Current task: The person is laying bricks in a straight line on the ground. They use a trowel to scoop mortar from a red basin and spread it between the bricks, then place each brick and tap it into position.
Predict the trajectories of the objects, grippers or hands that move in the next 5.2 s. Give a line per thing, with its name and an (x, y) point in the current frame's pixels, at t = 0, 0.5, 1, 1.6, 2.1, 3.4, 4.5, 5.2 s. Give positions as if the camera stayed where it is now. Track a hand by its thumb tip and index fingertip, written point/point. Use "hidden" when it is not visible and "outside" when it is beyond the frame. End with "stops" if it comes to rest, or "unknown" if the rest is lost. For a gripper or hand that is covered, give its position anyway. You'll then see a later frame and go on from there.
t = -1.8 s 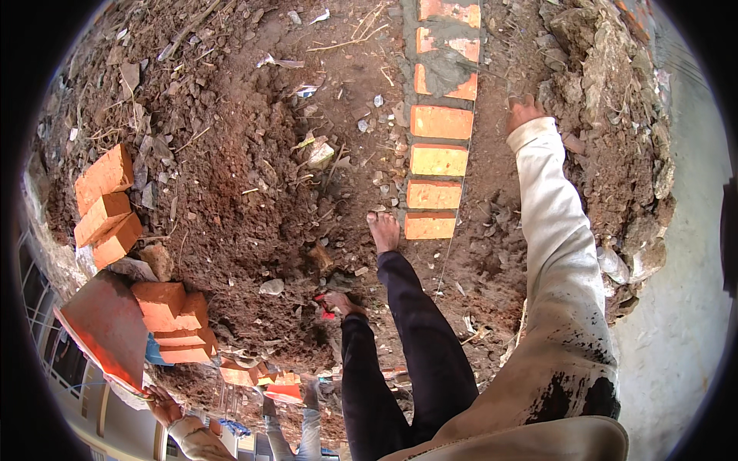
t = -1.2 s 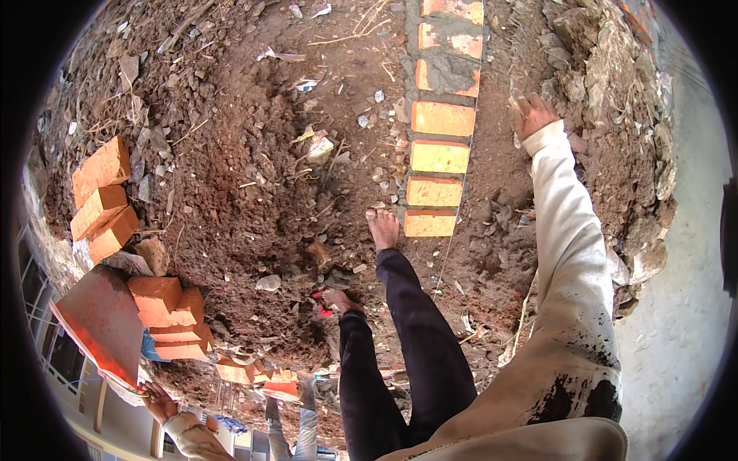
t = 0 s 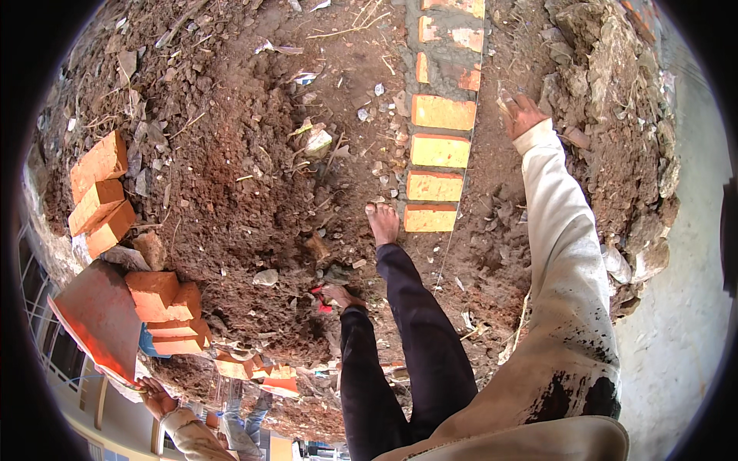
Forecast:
metal trowel with wooden handle: (470, 69) (481, 97) (475, 114) (434, 119) (472, 136) (475, 87) (490, 120) (465, 92)
right hand: (507, 117)/(505, 96) (507, 150)/(510, 130) (486, 153)/(494, 145) (444, 152)/(445, 155) (481, 163)/(482, 166) (472, 116)/(476, 120) (477, 156)/(485, 149) (486, 139)/(491, 125)

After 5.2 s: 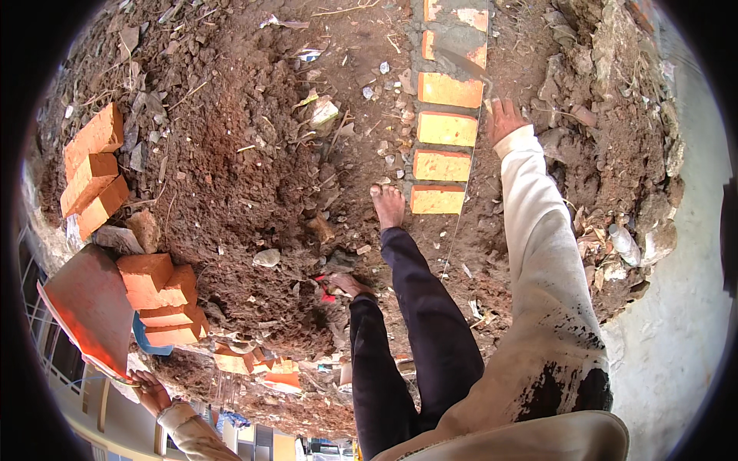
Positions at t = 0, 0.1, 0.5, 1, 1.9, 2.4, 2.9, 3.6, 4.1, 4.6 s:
metal trowel with wooden handle: (470, 69) (478, 71) (466, 101) (480, 126) (90, 337) (100, 394) (478, 149) (474, 119) (478, 120) (471, 103)
red mortar bucket with yellow handle: (90, 305) (90, 307) (88, 304) (98, 294) (88, 337) (88, 315) (101, 281) (89, 298) (84, 301) (76, 303)
left hand: (131, 383)/(129, 372) (131, 383)/(129, 373) (129, 381)/(127, 371) (132, 373)/(131, 362) (125, 352)/(125, 344) (127, 354)/(129, 344) (127, 353)/(128, 342) (121, 370)/(119, 356) (119, 373)/(117, 358) (114, 373)/(114, 359)
right hand: (493, 116)/(498, 101) (494, 129)/(502, 116) (473, 133)/(480, 129) (494, 158)/(501, 151) (101, 349)/(98, 332) (115, 428)/(105, 395) (515, 182)/(509, 158) (509, 169)/(505, 146) (509, 163)/(510, 144) (492, 142)/(490, 124)

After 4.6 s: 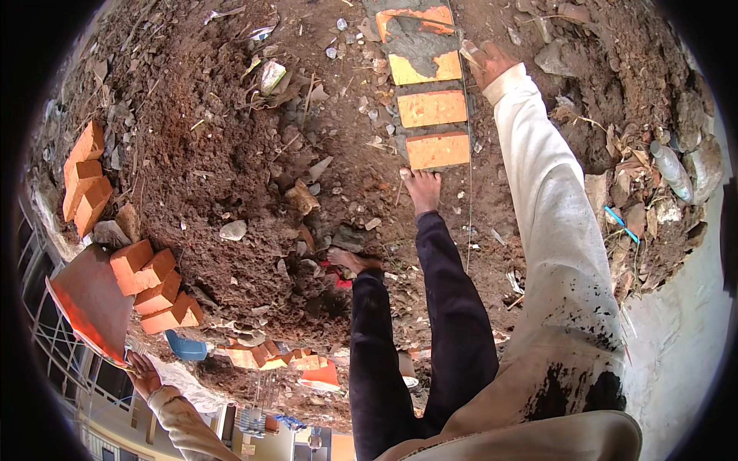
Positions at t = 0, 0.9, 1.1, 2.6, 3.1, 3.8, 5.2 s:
metal trowel with wooden handle: (442, 30) (446, 43) (461, 46) (456, 119) (440, 121) (455, 88) (486, 85)
right hand: (481, 67)/(472, 47) (486, 79)/(481, 59) (504, 90)/(498, 68) (496, 159)/(493, 137) (467, 167)/(474, 150) (453, 135)/(458, 128) (462, 122)/(473, 114)

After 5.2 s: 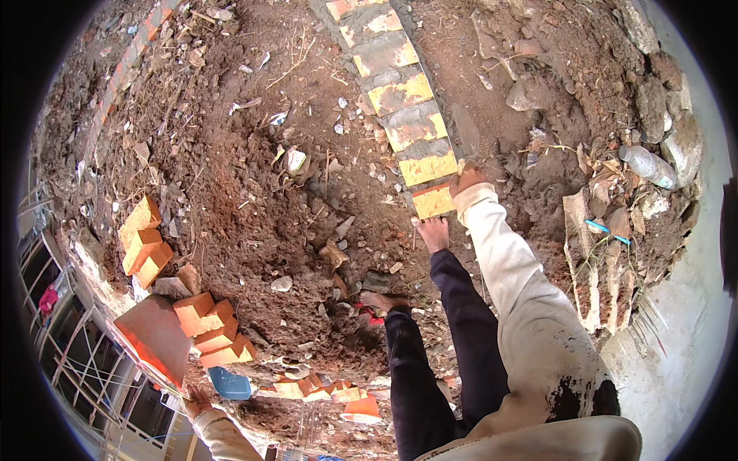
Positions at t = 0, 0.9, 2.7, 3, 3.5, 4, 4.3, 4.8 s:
metal trowel with wooden handle: (465, 136) (415, 100) (415, 87) (416, 96) (399, 101) (470, 231) (532, 328) (543, 358)
red mortar bucket with yellow handle: (155, 340) (149, 343) (151, 345) (151, 345) (152, 343) (161, 337) (157, 327) (180, 443)
left hand: (177, 400)/(182, 393) (181, 401)/(186, 392) (182, 402)/(185, 393) (184, 402)/(187, 393) (184, 400)/(187, 390) (187, 396)/(190, 391) (175, 391)/(177, 393) (165, 455)/outside
right hand: (449, 174)/(458, 164) (424, 132)/(432, 131) (429, 120)/(438, 114) (427, 149)/(428, 123) (418, 122)/(425, 119) (493, 264)/(497, 255) (536, 343)/(540, 334) (548, 379)/(546, 370)

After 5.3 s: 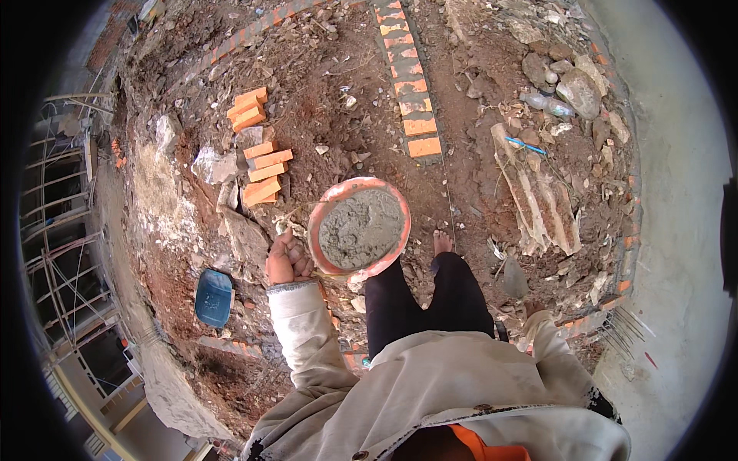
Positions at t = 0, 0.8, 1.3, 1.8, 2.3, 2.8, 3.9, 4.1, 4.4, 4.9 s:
metal trowel with wooden handle: (515, 282) (440, 245) (417, 241) (415, 248) (423, 245) (436, 145) (433, 137) (436, 137) (437, 140) (438, 145)
red mortar bucket with yellow handle: (360, 227) (403, 239) (405, 237) (408, 237) (410, 239) (412, 245) (409, 249) stops
left hand: (285, 229)/(286, 247) (406, 254)/(408, 257) (386, 264)/(387, 263) (383, 263)/(384, 263) (381, 267)/(381, 267) stops
right hand: (526, 305)/(530, 306) (460, 265)/(459, 255) (430, 255)/(429, 245) (434, 255)/(429, 247) (443, 252)/(438, 244) (458, 156)/(453, 146) (455, 154)/(448, 144) (461, 157)/(454, 146) (460, 163)/(456, 152) (448, 167)/(452, 158)

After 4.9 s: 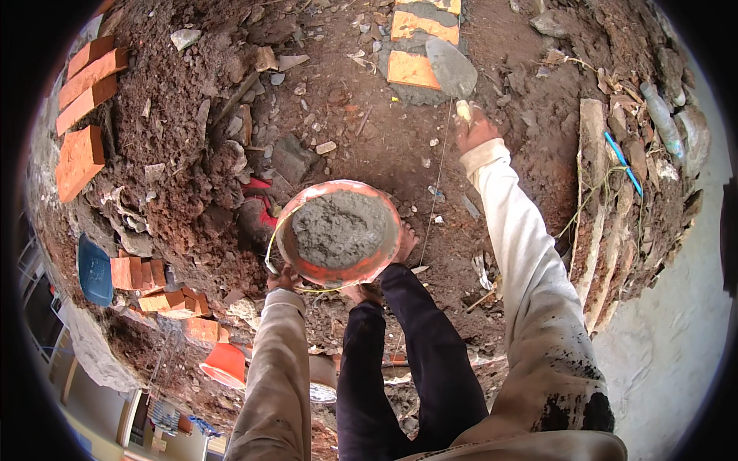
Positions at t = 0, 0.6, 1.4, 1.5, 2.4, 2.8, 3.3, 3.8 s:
metal trowel with wooden handle: (454, 73) (452, 82) (450, 80) (447, 79) (361, 225) (375, 249) (362, 267) (387, 248)
red mortar bucket with yellow handle: (339, 233) (338, 232) (341, 231) (340, 231) (340, 234) (355, 240) (360, 238) (350, 239)
left hand: (288, 265)/(287, 264) (287, 265)/(287, 262) (289, 262)/(289, 263) (288, 262)/(288, 261) (292, 254)/(294, 248) (330, 274)/(328, 263) (336, 292)/(339, 290) (316, 294)/(326, 291)
right hand: (461, 121)/(472, 108) (455, 114)/(464, 113) (459, 112)/(465, 104) (458, 113)/(458, 111) (401, 266)/(397, 246) (388, 280)/(386, 263) (381, 290)/(376, 277) (411, 304)/(407, 282)

